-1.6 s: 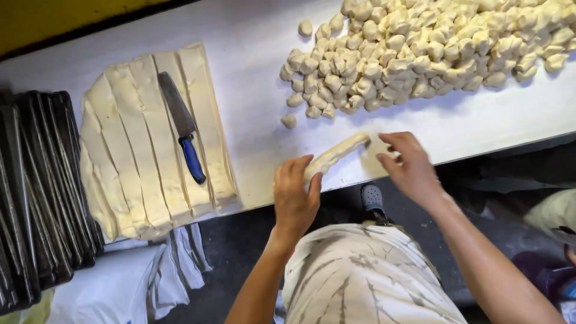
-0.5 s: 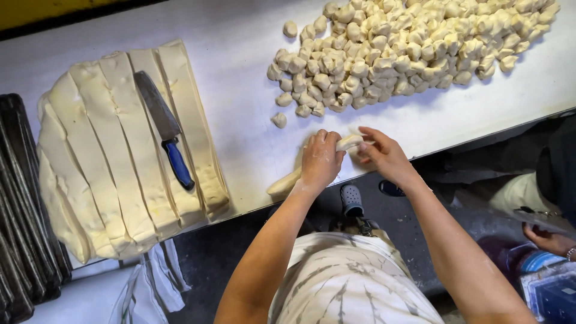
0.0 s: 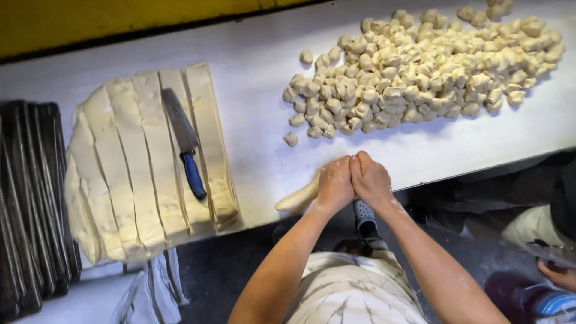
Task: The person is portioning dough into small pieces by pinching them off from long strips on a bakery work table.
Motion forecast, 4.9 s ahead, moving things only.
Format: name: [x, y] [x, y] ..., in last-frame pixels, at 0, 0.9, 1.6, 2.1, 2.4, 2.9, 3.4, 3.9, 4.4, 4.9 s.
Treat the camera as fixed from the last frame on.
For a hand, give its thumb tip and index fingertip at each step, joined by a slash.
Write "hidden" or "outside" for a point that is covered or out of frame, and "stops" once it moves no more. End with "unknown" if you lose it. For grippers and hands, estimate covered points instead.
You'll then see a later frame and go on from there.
short dough rope: [313, 188] [315, 186] [311, 192] [306, 193] [297, 186] [304, 184] [303, 194] [299, 181] [292, 191] [303, 178]
left hand: [357, 181]/[354, 165] [342, 168]/[335, 159] [337, 164]/[331, 152] [339, 169]/[335, 169] [335, 156]/[320, 155] [326, 179]/[316, 170] [335, 174]/[330, 176] [315, 176]/[306, 169] [324, 165]/[319, 169] [311, 184]/[305, 173]
right hand: [354, 156]/[358, 171] [354, 136]/[353, 140] [345, 164]/[339, 143] [333, 155]/[336, 162] [348, 194]/[338, 193] [328, 145]/[334, 118] [328, 161]/[335, 168] [328, 148]/[327, 148] [330, 183]/[328, 185] [309, 163]/[313, 174]

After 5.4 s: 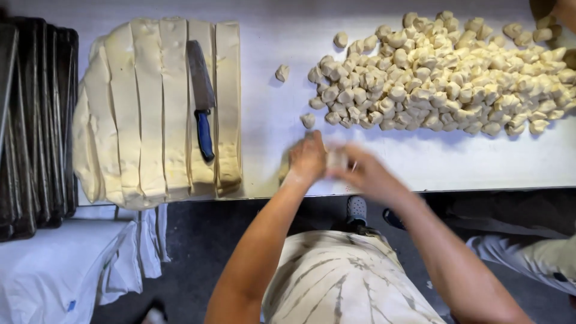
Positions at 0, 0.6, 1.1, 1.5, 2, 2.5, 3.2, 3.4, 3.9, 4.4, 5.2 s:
short dough rope: [292, 164] [314, 165] [312, 150] [318, 159] [308, 147] [323, 168] [319, 153] [321, 157] [306, 170] [278, 141] hidden
small dough piece: hidden hidden hidden hidden hidden hidden hidden hidden hidden [314, 154] [294, 59]
left hand: [331, 157]/[318, 144] [330, 169]/[323, 166] [319, 166]/[312, 142] [321, 167]/[321, 154] [319, 155]/[302, 141] [328, 176]/[327, 159] [315, 170]/[315, 140] [319, 165]/[314, 155] [311, 177]/[308, 169] [287, 138]/[276, 148] [239, 190]/[244, 214]
right hand: [329, 179]/[330, 165] [323, 149]/[327, 158] [348, 145]/[346, 127] [324, 144]/[324, 154] [329, 166]/[331, 154] [331, 149]/[329, 161] [333, 146]/[331, 135] [330, 143]/[321, 148] [308, 156]/[311, 166] [306, 163]/[300, 154] [275, 128]/[277, 128]

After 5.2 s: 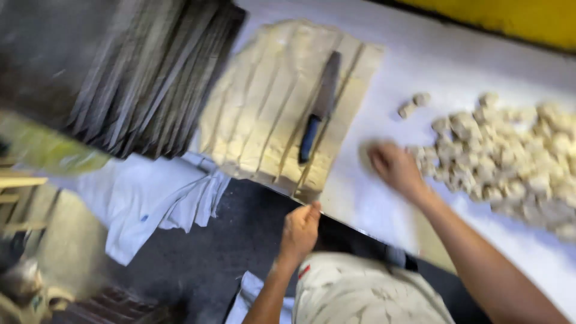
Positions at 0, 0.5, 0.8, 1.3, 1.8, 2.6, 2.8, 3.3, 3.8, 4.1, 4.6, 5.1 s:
blue-handled knife: [320, 107] [320, 107] [320, 107] [320, 107] [327, 99] [394, 105] [384, 77] [388, 80] stops
long dough strip: [318, 115] [318, 115] [318, 115] [323, 110] [330, 102] [325, 109] [317, 107] [269, 159] [415, 222] [454, 231] [452, 225] [454, 208]
left hand: [317, 198]/[311, 220] [301, 126]/[304, 128] [360, 25]/[369, 11] [396, 71]/[388, 67] [398, 46]/[392, 54] [391, 42]/[377, 55] [370, 48]/[357, 62] [263, 51]/[270, 89] [342, 163]/[353, 161] [413, 225]/[400, 194] [415, 217]/[403, 200] [417, 195]/[407, 174]
right hand: [373, 153]/[374, 154] [367, 58]/[364, 38] [372, 63]/[373, 48] [359, 111]/[376, 97] [313, 122]/[312, 121] [376, 126]/[394, 113] [364, 103]/[382, 84] [307, 171]/[303, 158] [477, 263]/[460, 257] [454, 243]/[472, 221] [406, 220]/[417, 207] [404, 206]/[415, 186]

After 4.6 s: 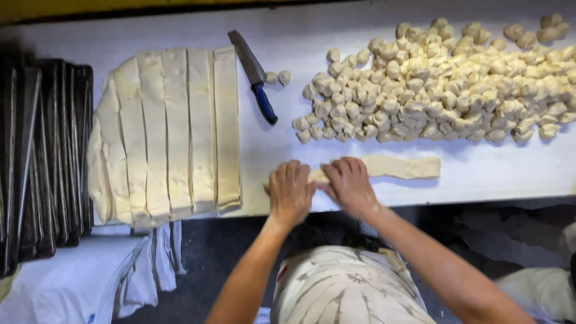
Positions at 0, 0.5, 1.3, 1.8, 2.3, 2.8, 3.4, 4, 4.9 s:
long dough strip: [353, 171] [346, 157] [350, 161] [302, 178] [299, 181] [303, 178] [296, 182] [310, 182] [315, 180]
left hand: [317, 181]/[305, 171] [309, 163]/[295, 149] [364, 175]/[342, 168] [338, 169]/[333, 150] [348, 188]/[346, 166] [341, 188]/[335, 171] [337, 186]/[324, 170] [364, 183]/[359, 163] [374, 197]/[371, 172]
right hand: [317, 187]/[322, 171] [313, 175]/[313, 155] [381, 163]/[384, 155] [342, 187]/[341, 167] [346, 205]/[352, 174] [362, 187]/[364, 167] [348, 172]/[352, 153] [358, 201]/[363, 171] [379, 200]/[380, 180]

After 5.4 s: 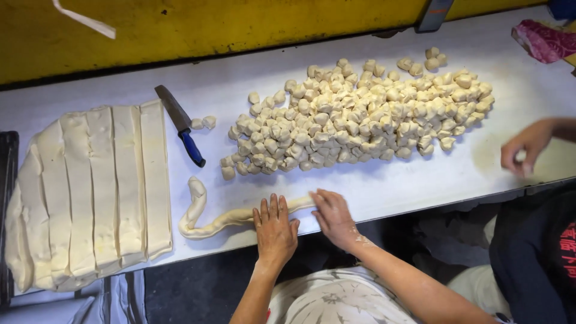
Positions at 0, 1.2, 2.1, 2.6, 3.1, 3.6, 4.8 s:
long dough strip: [241, 216] [232, 217] [225, 214] [223, 217] [224, 224] [214, 232] [209, 228]
left hand: [297, 217]/[284, 194] [310, 202]/[304, 199] [290, 203]/[284, 194] [297, 189]/[293, 195] [281, 202]/[275, 196] [285, 180]/[276, 185] [267, 205]/[262, 196]
right hand: [310, 211]/[307, 193] [298, 185]/[306, 196] [292, 178]/[293, 181] [288, 181]/[295, 191] [287, 177]/[290, 177] [277, 213]/[273, 220] [265, 185]/[268, 186]

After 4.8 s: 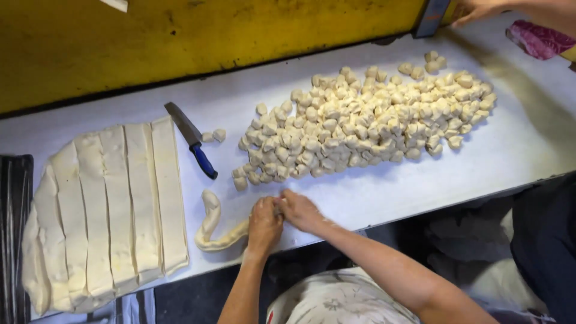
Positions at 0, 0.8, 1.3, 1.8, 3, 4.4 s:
long dough strip: [225, 241] [221, 249] [214, 246] [204, 243] [206, 244] [197, 234]
left hand: [281, 214]/[275, 206] [274, 214]/[265, 206] [278, 194]/[273, 202] [259, 223]/[253, 212] [263, 210]/[262, 216] [239, 243]/[231, 230]
right hand: [279, 194]/[281, 196] [276, 188]/[278, 191] [275, 220]/[275, 224] [249, 208]/[256, 211] [267, 229]/[269, 235] [231, 222]/[238, 227]

